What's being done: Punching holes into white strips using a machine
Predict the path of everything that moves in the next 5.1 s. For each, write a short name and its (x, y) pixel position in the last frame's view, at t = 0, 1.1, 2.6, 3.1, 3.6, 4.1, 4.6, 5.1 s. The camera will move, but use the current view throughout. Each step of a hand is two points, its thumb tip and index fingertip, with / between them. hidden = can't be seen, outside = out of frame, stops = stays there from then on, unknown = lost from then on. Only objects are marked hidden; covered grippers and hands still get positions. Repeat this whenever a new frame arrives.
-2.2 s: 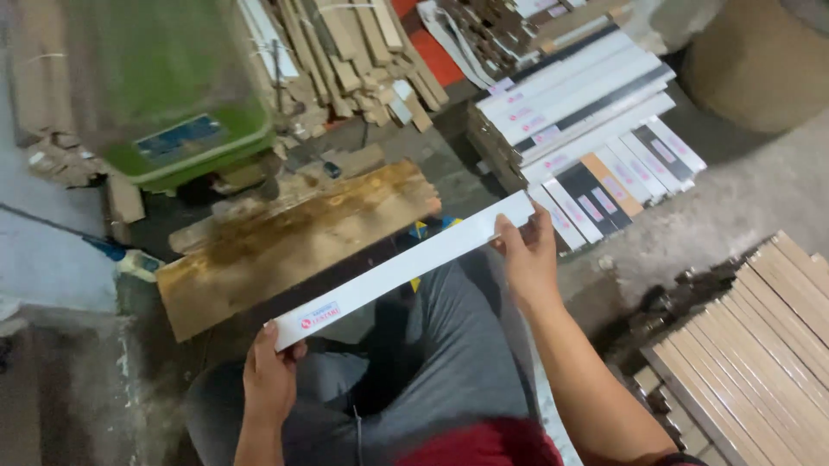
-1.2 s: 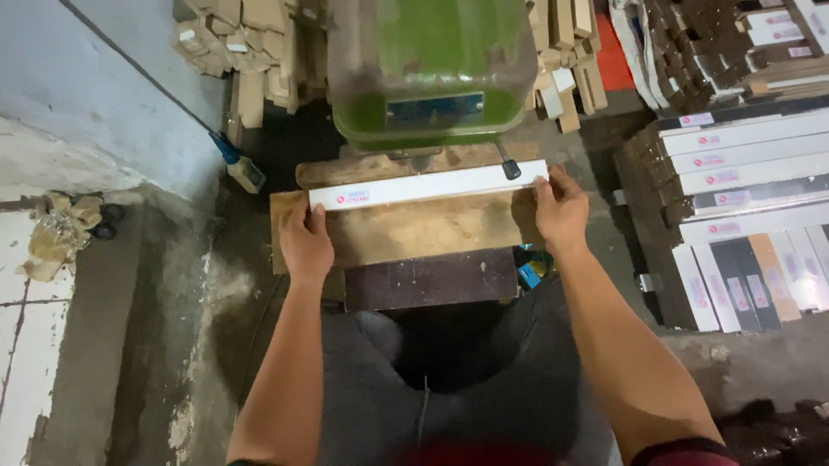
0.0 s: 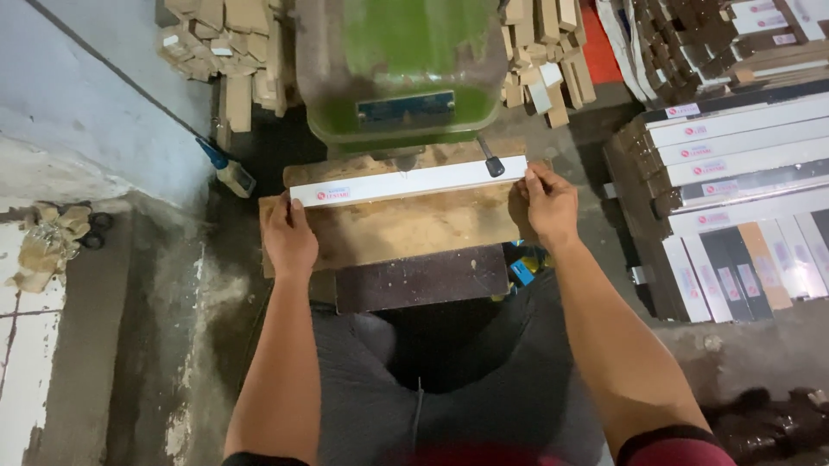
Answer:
white laminated wood strip with pink label: (408, 181) (403, 180) (407, 181) (411, 180) (411, 178) (415, 180) (410, 180) (446, 179)
machine feed handle with black knobs: (494, 164) (492, 153) (502, 133) (523, 86) (517, 10) (489, 149) (501, 156) (501, 156)
left hand: (293, 202)/(283, 197) (393, 193)/(387, 180) (388, 191)/(386, 177) (374, 195)/(387, 179) (374, 199)/(389, 177) (389, 193)/(389, 180) (295, 201)/(291, 203) (321, 206)/(326, 206)
right hand: (531, 174)/(526, 171) (468, 135)/(481, 151) (514, 158)/(501, 135) (514, 93)/(525, 73) (503, 7)/outside (499, 145)/(492, 139) (526, 169)/(528, 173) (567, 163)/(565, 167)

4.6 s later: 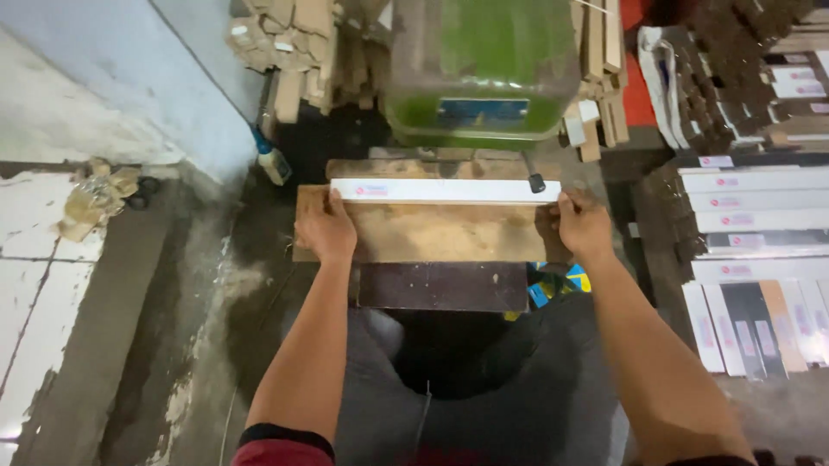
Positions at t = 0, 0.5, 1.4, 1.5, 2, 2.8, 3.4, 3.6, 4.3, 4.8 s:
white laminated wood strip with pink label: (446, 192) (480, 196) (495, 191) (495, 189) (489, 190) (493, 190) stops
machine feed handle with black knobs: (535, 180) (535, 180) (535, 180) (535, 180) (527, 181) (535, 183) (553, 158) (554, 158) (583, 124) (539, 181)
left hand: (333, 195)/(328, 197) (358, 203)/(360, 204) (376, 192)/(373, 188) (379, 191)/(368, 179) (425, 211)/(426, 188) (424, 219)/(425, 189) (426, 215)/(430, 189) stops
right hand: (559, 197)/(559, 202) (600, 197)/(596, 201) (607, 196)/(610, 199) (610, 193)/(619, 190) (526, 190)/(526, 196) (552, 42)/(556, 34) (556, 185)/(553, 160) (556, 185)/(553, 158) (574, 129)/(578, 110) (564, 69)/(563, 48)

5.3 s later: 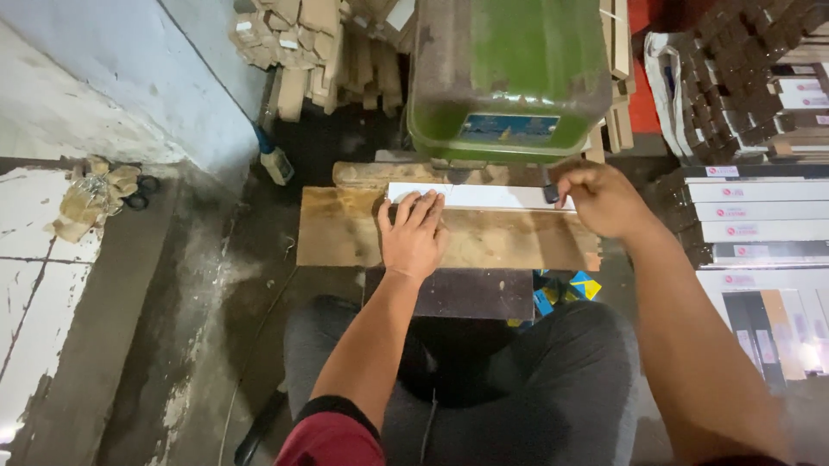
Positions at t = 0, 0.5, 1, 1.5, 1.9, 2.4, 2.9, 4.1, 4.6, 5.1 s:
white laminated wood strip with pink label: (504, 197) (503, 197) (551, 203) (551, 197) (556, 197) (540, 194) (545, 193) stops
machine feed handle with black knobs: (551, 190) (543, 190) (543, 190) (543, 190) (543, 190) (546, 175) (562, 176) (571, 164) (609, 113) (567, 168)
left hand: (437, 219)/(443, 198) (390, 198)/(384, 197) (430, 198)/(437, 202) (432, 192)/(434, 192) (434, 193)/(433, 200) stops
right hand: (574, 184)/(558, 204) (616, 206)/(616, 207) (669, 212)/(669, 211) (660, 207)/(664, 204) (623, 186)/(616, 181) (526, 170)/(518, 184) (559, 55)/(553, 54) (569, 192)/(577, 161) (598, 118)/(611, 100) (598, 41)/(566, 41)

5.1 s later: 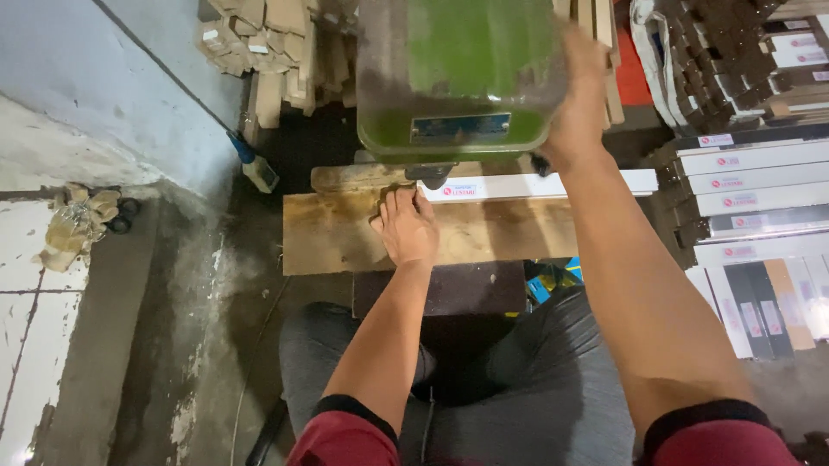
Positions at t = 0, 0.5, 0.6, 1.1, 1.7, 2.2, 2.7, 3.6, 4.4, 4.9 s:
white laminated wood strip with pink label: (535, 186) (540, 185) (541, 186) (497, 201) (383, 196) stops
machine feed handle with black knobs: (540, 164) (526, 180) (526, 180) (526, 180) (526, 180) (526, 180) (526, 180) (536, 170) (570, 121) (550, 145)
left hand: (417, 193)/(416, 199) (417, 192)/(415, 198) (419, 192)/(416, 200) (371, 211)/(374, 210) (257, 211)/(256, 210) (292, 207)/(271, 192) (431, 228)/(428, 203) (420, 228)/(422, 198) stops
right hand: (563, 24)/(532, 25) (609, 169)/(609, 159) (656, 173)/(668, 168) (629, 208)/(626, 213) (499, 192)/(502, 196) (497, 193)/(500, 192) (498, 192)/(499, 195) (502, 131)/(499, 133) (565, 141)/(563, 110) (551, 164)/(552, 141)

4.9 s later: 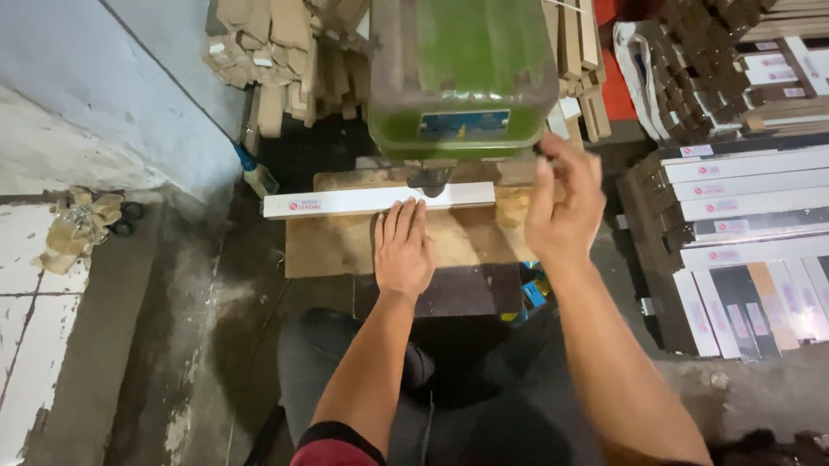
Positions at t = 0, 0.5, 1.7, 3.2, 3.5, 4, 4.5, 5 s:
white laminated wood strip with pink label: (380, 199) (381, 199) (377, 199) (330, 201) stops
machine feed handle with black knobs: (541, 148) (564, 66) (521, 184) (514, 182) (535, 174) (525, 181) (540, 157) (537, 157)
left hand: (422, 233)/(422, 203) (425, 230)/(423, 200) (274, 210)/(260, 210) (418, 224)/(414, 195) (414, 223)/(413, 193) (415, 229)/(413, 196) (416, 228)/(415, 193) (419, 228)/(420, 194)
right hand: (543, 163)/(543, 143) (543, 61)/(546, 48) (483, 198)/(488, 200) (524, 189)/(516, 194) (491, 132)/(481, 140) (536, 36)/(529, 32) (551, 171)/(540, 154) (543, 177)/(537, 157)

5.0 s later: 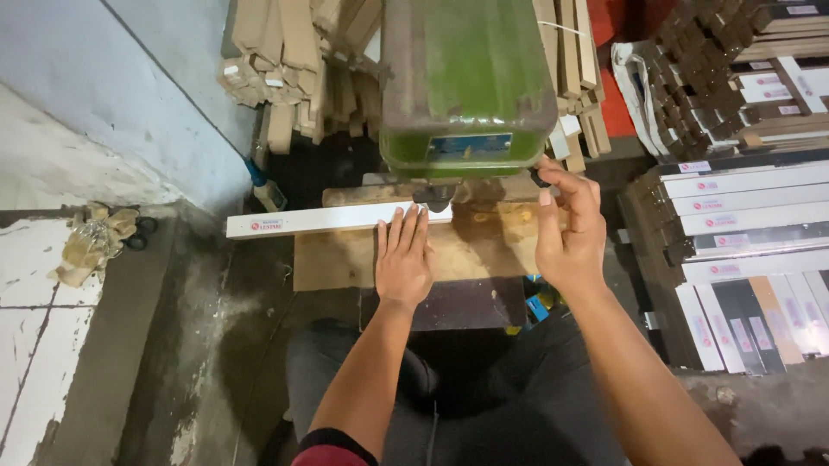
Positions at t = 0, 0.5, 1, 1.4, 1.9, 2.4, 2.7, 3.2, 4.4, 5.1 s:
white laminated wood strip with pink label: (339, 219) (341, 217) (342, 217) (340, 219) (343, 218) (430, 235) (512, 228) (510, 210) (503, 209) (502, 210)
machine feed handle with black knobs: (540, 176) (567, 100) (546, 176) (530, 200) (526, 199) (526, 199) (526, 199) (526, 199) (550, 190) (526, 199)
left hand: (425, 243)/(427, 210) (429, 240)/(426, 210) (430, 240)/(426, 211) (428, 240)/(426, 212) (250, 224)/(203, 231) (346, 240)/(296, 219) (421, 242)/(406, 224) (417, 226)/(415, 205) stops
right hand: (546, 195)/(541, 176) (566, 117)/(566, 96) (551, 82)/(539, 96) (523, 205)/(517, 218) (454, 220)/(456, 216) (541, 240)/(541, 234) (617, 220)/(622, 223) (611, 201)/(620, 202) (516, 192)/(515, 204) (502, 231)/(506, 225)

